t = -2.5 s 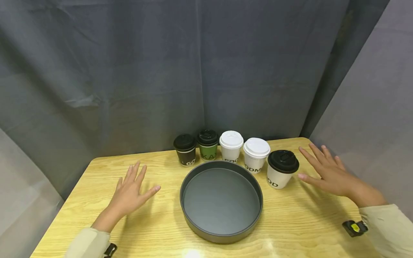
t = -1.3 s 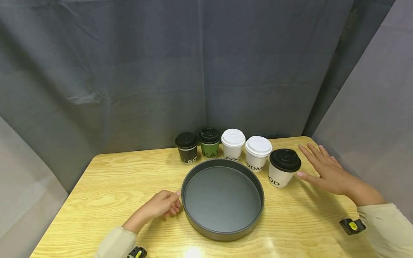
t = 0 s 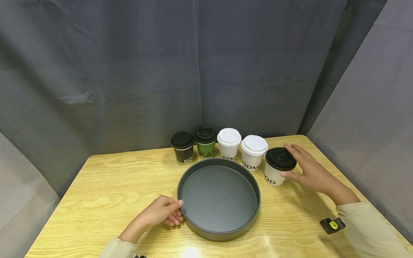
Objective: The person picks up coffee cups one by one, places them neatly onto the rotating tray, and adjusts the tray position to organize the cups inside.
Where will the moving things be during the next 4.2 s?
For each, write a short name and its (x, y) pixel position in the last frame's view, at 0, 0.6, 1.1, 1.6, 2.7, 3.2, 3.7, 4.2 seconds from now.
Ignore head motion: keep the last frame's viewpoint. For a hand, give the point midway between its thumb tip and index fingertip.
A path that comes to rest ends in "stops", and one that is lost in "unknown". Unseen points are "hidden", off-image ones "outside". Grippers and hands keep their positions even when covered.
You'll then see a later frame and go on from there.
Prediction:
white cup with black lid: (279, 166) (278, 167) (278, 167) (271, 162) (222, 209) stops
right hand: (286, 159) (280, 160) (280, 160) (274, 158) (223, 208) unknown

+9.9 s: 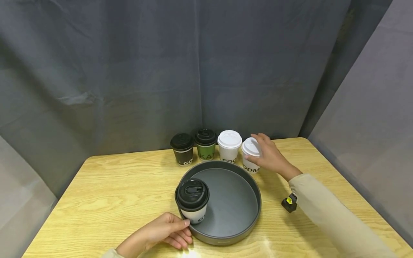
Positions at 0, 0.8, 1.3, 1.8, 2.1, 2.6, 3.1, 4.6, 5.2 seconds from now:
white cup with white lid: (254, 155) (253, 154) (253, 151) (245, 166) (234, 194) (226, 212) (224, 213) (225, 213) (219, 213)
left hand: (196, 227) (196, 227) (196, 227) (196, 227) (196, 226) (196, 226) (196, 226) (196, 226) (192, 219)
right hand: (254, 144) (256, 146) (258, 143) (250, 160) (237, 188) (228, 207) (227, 209) (265, 191) (264, 200)

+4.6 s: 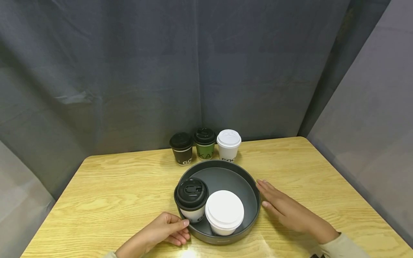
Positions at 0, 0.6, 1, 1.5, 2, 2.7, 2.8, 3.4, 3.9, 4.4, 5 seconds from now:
white cup with black lid: (192, 200) (189, 196) (187, 186) (188, 183) (189, 182) (189, 182) (190, 180) (197, 170) stops
white cup with white lid: (224, 212) (218, 212) (206, 210) (202, 209) (201, 209) (200, 208) (198, 207) (190, 198) stops
left hand: (195, 225) (191, 219) (185, 205) (184, 204) (194, 229) (195, 227) (194, 224) (185, 206) (193, 224) stops
right hand: (264, 190) (263, 199) (261, 217) (260, 212) (262, 193) (261, 198) (261, 201) (255, 222) (260, 201) (259, 201) (246, 156)

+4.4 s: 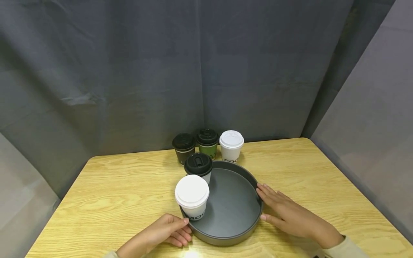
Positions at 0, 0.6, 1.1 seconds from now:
right hand: (262, 201) (249, 156) (240, 134)

